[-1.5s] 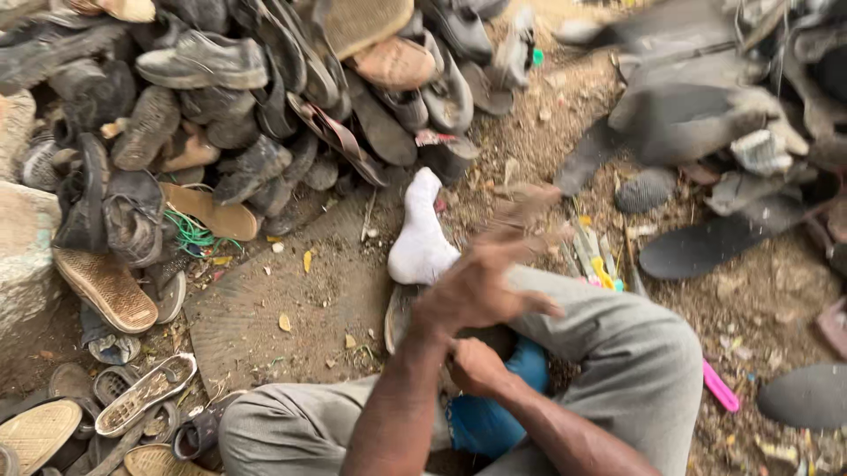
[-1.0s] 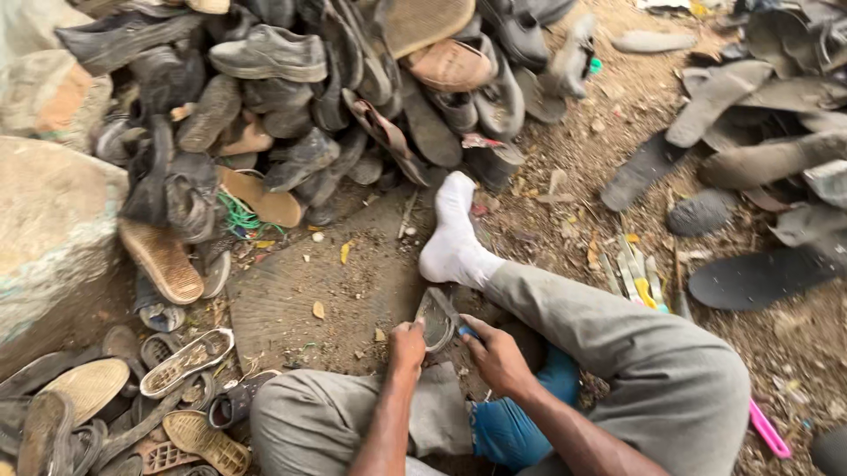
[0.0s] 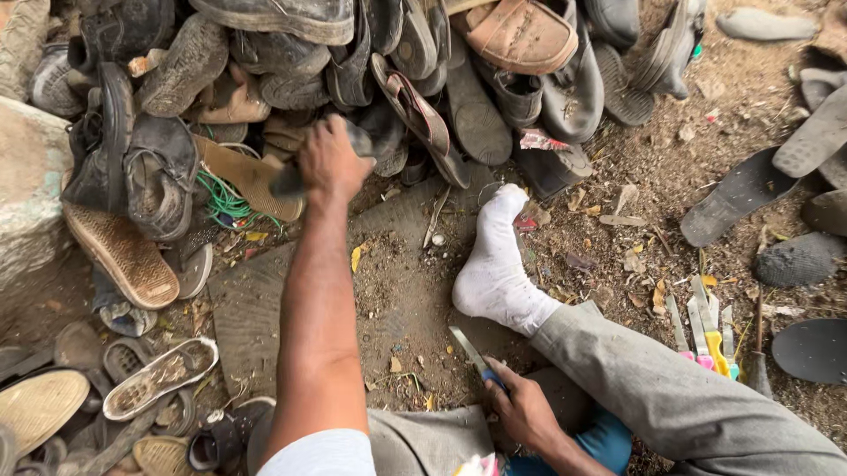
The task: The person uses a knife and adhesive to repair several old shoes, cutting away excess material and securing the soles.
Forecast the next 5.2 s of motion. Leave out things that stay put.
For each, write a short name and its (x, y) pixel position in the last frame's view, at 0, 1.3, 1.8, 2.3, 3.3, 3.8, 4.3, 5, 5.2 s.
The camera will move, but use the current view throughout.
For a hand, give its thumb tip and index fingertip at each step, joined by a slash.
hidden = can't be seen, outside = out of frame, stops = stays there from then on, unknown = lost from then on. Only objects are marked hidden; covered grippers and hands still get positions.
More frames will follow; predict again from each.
blue-handled knife: (479, 364) (463, 376) (452, 392) (470, 379) (469, 383) (507, 338) (575, 369) (524, 402) (521, 393)
tan lace-up sneaker: outside outside (485, 68) (459, 142) (502, 210) stops
worn grey strap sandal: hidden hidden hidden hidden (419, 207) (383, 341) (478, 328) (476, 326) (482, 317)
small dusty shoe with treaded sole: (322, 159) (299, 387) stops
left hand: (371, 158)/(339, 122) (422, 221)/(426, 166) outside (441, 189)/(423, 115) (384, 186)/(332, 193) (328, 338)/(319, 330) (506, 358)/(489, 351) (492, 359)/(490, 342) (496, 343)/(495, 326)
right hand: (488, 384)/(487, 358) (477, 398)/(469, 376) (477, 386)/(472, 369) (482, 395)/(478, 375) (481, 408)/(476, 379) (511, 366)/(514, 338) (573, 409)/(579, 377) (533, 439)/(539, 403) (529, 434)/(532, 398)

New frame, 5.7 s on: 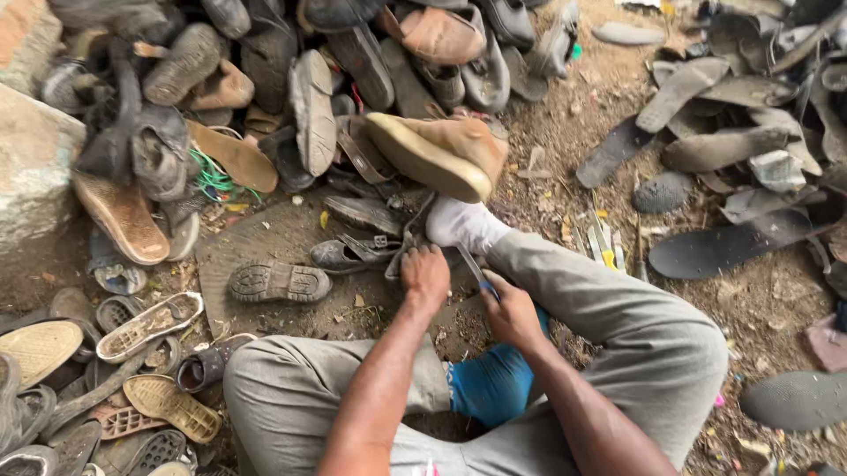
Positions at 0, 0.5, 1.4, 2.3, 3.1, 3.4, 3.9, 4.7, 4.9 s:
blue-handled knife: (478, 274) (450, 268) (450, 297) (458, 318) (464, 341) (469, 341) (486, 318) (485, 291) (483, 294)
worn grey strap sandal: (417, 241) (424, 274) (428, 274) (451, 281) (462, 286) (466, 293) (487, 278) (483, 241) (473, 232)
left hand: (437, 262)/(430, 254) (431, 274)/(432, 263) (432, 270)/(432, 263) (448, 274)/(451, 274) (462, 283)/(464, 282) (467, 302)/(467, 298) (483, 279)/(480, 281) (489, 245)/(484, 256) (482, 235)/(477, 253)
right hand: (482, 287)/(483, 267) (471, 295)/(454, 266) (457, 307)/(455, 293) (457, 326)/(459, 315) (462, 356)/(457, 338) (468, 347)/(466, 333) (478, 331)/(475, 327) (483, 306)/(485, 298) (481, 309)/(486, 296)

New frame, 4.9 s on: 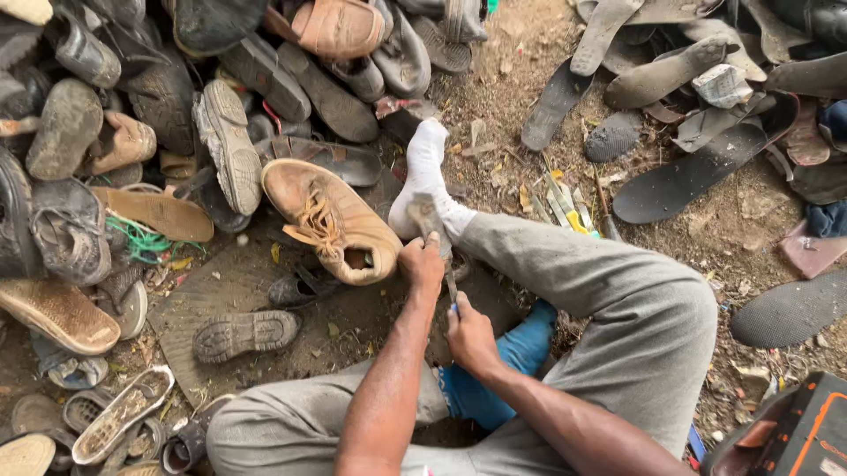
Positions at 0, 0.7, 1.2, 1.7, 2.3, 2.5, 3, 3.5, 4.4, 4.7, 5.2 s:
blue-handled knife: (451, 292) (451, 300) (456, 302) (462, 296) (438, 283) (437, 295) (418, 290) (462, 258) (447, 271) (439, 266) (430, 289)
tan lace-up sneaker: (331, 221) (331, 221) (242, 201) (240, 250) stops
worn grey strap sandal: (429, 227) (427, 263) (416, 254) (408, 254) (394, 276) (389, 282) (365, 276) (365, 291) (385, 261) (385, 261) (353, 289)
grey-brown insole: hidden hidden hidden hidden hidden hidden hidden hidden (423, 106) (397, 106) (397, 106)
left hand: (437, 231)/(436, 250) (434, 298)/(425, 274) (296, 245)/(269, 226) (436, 282)/(430, 283) (409, 262)/(409, 265) (413, 273)/(411, 276) (388, 260)/(393, 266) (412, 279)/(416, 269) (421, 133)/(417, 122) (379, 326)/(368, 286) (392, 271)/(394, 281)
right hand: (451, 309)/(455, 293) (452, 313)/(456, 294) (453, 312)/(458, 291) (458, 304)/(464, 286) (444, 299)/(442, 289) (438, 303)/(438, 291) (428, 309)/(422, 288) (463, 281)/(471, 261) (451, 290)/(455, 269) (446, 289)/(448, 269) (438, 308)/(440, 293)

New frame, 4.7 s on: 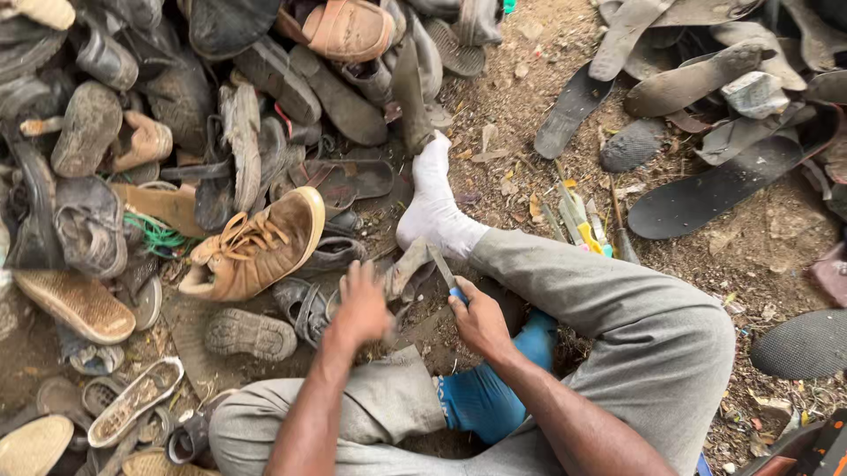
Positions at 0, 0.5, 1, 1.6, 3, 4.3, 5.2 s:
blue-handled knife: (447, 275) (437, 298) (423, 294) (420, 331) (437, 296) (392, 277) (430, 373)
worn grey strap sandal: (401, 275) (346, 308) (323, 307) (330, 322) (378, 291) (294, 308) (257, 402)
left hand: (385, 332)/(376, 291) (400, 277)/(402, 287) (402, 276)/(406, 284) (387, 278)/(390, 280) (422, 280)/(420, 283) (383, 302)/(369, 301) (331, 355)/(326, 366)
right hand: (452, 299)/(457, 279) (444, 317)/(447, 302) (423, 306)/(425, 297) (429, 356)/(423, 333) (438, 301)/(432, 287) (421, 306)/(406, 279) (464, 388)/(468, 380)

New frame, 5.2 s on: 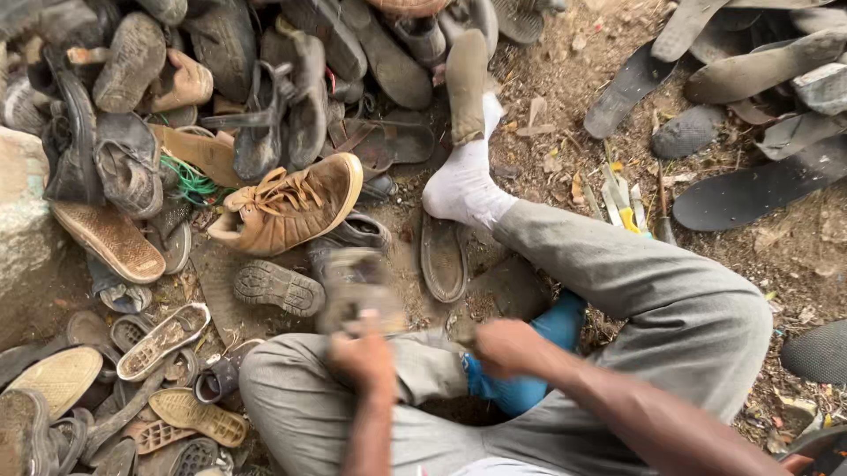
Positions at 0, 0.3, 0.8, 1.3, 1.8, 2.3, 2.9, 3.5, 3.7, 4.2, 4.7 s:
blue-handled knife: (457, 342) (476, 277) (473, 263) (491, 258) (483, 262) (475, 262) (464, 247) (462, 261) (457, 263) (452, 264) (464, 278)
worn grey strap sandal: (357, 294) (303, 263) hidden hidden hidden hidden hidden hidden hidden hidden hidden
brown rubber sole: (443, 258) (443, 258) (443, 266) (376, 319) hidden hidden hidden hidden hidden hidden hidden
small black strap shoe: (322, 258) (322, 258) (322, 258) (322, 258) (333, 272) (409, 287) (429, 237) (425, 233) (429, 234) (438, 238) (447, 243)
left hand: (364, 312)/(358, 323) (358, 220)/(333, 220) (440, 272)/(415, 276) (356, 342)/(362, 336) (386, 274)/(352, 275) (415, 304)/(409, 296) (429, 245)/(428, 245) (432, 250)/(428, 246) (438, 252)/(429, 243) (446, 252)/(434, 247) (449, 243)/(445, 248)
right hand: (489, 360)/(493, 354) (499, 301)/(487, 277) (486, 284)/(481, 265) (498, 275)/(497, 255) (495, 285)/(494, 264) (486, 280)/(484, 258) (494, 280)/(479, 251) (486, 294)/(477, 266) (466, 273)/(462, 258) (450, 272)/(452, 266) (461, 296)/(464, 294)

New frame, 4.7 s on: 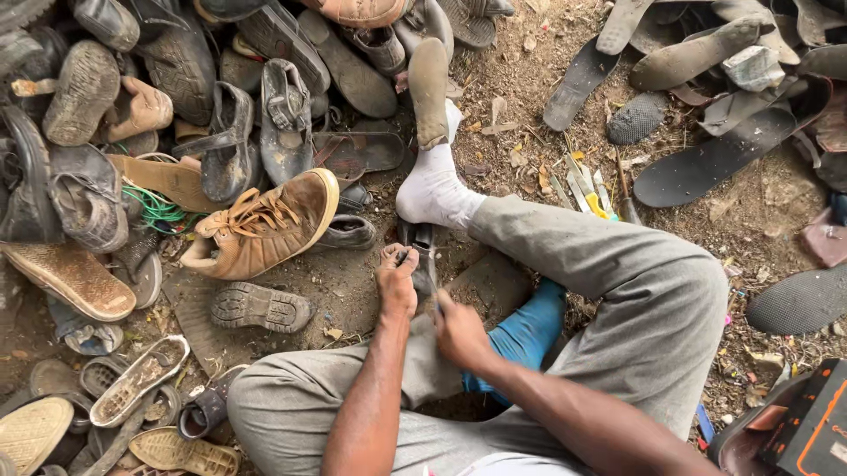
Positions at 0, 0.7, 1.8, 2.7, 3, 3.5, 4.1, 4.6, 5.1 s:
blue-handled knife: (435, 287) (413, 242) (460, 282) (448, 280) (449, 289) (448, 258) (430, 276) (413, 310) (441, 305)
small black strap shoe: (416, 255) (402, 270) (442, 254) (442, 248) (445, 254) (418, 255) (408, 255) (374, 250) (400, 234)
left hand: (417, 253)/(413, 258) (406, 289)/(408, 280) (459, 271)/(451, 263) (436, 230)/(436, 224) (441, 273)/(439, 247) (429, 256)/(426, 257) (418, 244)/(410, 246) (378, 243)/(378, 247) (422, 279)/(415, 273)
right hand: (435, 305)/(437, 303) (421, 257)/(426, 261) (459, 283)/(463, 289) (442, 287)/(441, 295) (445, 291)/(447, 290) (443, 264)/(440, 263) (429, 281)/(432, 279) (427, 325)/(425, 323) (437, 307)/(441, 307)

